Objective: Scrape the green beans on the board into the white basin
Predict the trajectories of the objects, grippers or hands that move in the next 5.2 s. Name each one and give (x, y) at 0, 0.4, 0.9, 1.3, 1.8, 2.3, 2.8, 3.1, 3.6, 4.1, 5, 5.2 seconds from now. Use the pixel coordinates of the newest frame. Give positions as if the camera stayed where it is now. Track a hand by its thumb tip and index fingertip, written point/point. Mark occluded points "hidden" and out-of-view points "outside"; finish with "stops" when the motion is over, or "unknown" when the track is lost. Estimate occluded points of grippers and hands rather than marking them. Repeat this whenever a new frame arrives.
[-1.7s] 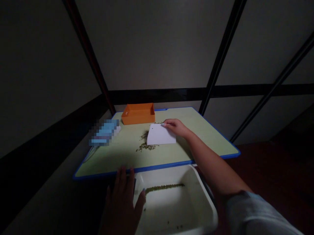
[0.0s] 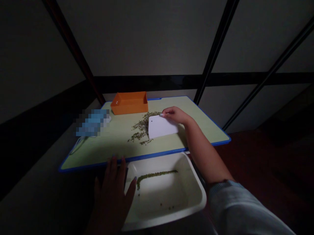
left hand: (129, 176)/(123, 160) (129, 176)/(123, 160) (129, 177)/(123, 160) (128, 177)/(122, 161) (104, 138)/(89, 127) (105, 124)/(89, 111) (126, 166)/(115, 151) (132, 164)/(119, 151) (130, 164)/(124, 150) (131, 165)/(125, 150) (127, 164)/(125, 150) (128, 164)/(125, 150)

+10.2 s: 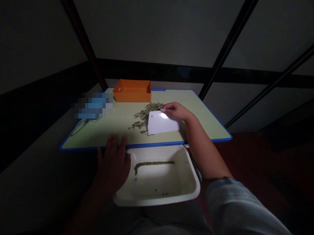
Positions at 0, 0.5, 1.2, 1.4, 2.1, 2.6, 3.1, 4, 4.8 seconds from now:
white plastic scraper: (163, 122) (162, 123) (159, 127) (158, 128) (160, 132) (160, 129) (162, 122) (162, 125) (163, 131)
right hand: (160, 111)/(166, 115) (160, 111)/(165, 115) (156, 115)/(162, 118) (156, 117)/(160, 120) (160, 124)/(164, 124) (159, 120)/(163, 121) (160, 111)/(164, 114) (159, 115)/(163, 117) (161, 120)/(166, 122)

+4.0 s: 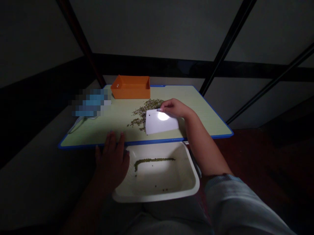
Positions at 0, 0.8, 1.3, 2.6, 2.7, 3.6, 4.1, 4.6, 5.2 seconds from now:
white plastic scraper: (161, 121) (162, 127) (161, 118) (160, 120) (160, 120) (157, 125) (156, 119) (159, 113) (162, 116)
right hand: (158, 111)/(162, 113) (159, 117)/(165, 118) (159, 107)/(166, 111) (157, 109)/(165, 112) (157, 110)/(165, 113) (153, 115)/(159, 117) (155, 108)/(160, 112) (159, 102)/(162, 107) (159, 105)/(165, 109)

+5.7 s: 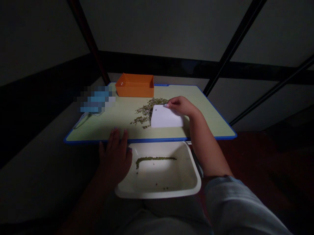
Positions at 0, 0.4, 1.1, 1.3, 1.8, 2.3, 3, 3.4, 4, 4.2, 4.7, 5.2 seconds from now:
white plastic scraper: (167, 117) (166, 114) (164, 116) (163, 116) (163, 117) (162, 116) (160, 117) (160, 117) (158, 120) (158, 117) (135, 127) (131, 142)
right hand: (164, 106)/(170, 110) (164, 104)/(169, 108) (163, 105)/(167, 110) (162, 105)/(166, 109) (161, 106)/(165, 110) (161, 106)/(165, 110) (159, 107)/(163, 111) (159, 107)/(162, 111) (156, 109)/(160, 112) (158, 107)/(161, 110) (148, 136)/(144, 131) (132, 161)/(124, 144)

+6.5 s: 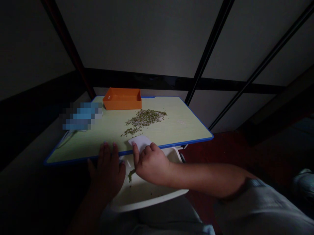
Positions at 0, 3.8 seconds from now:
white plastic scraper: (140, 143) (179, 107)
right hand: (139, 158)/(133, 145) (185, 106)/(183, 99)

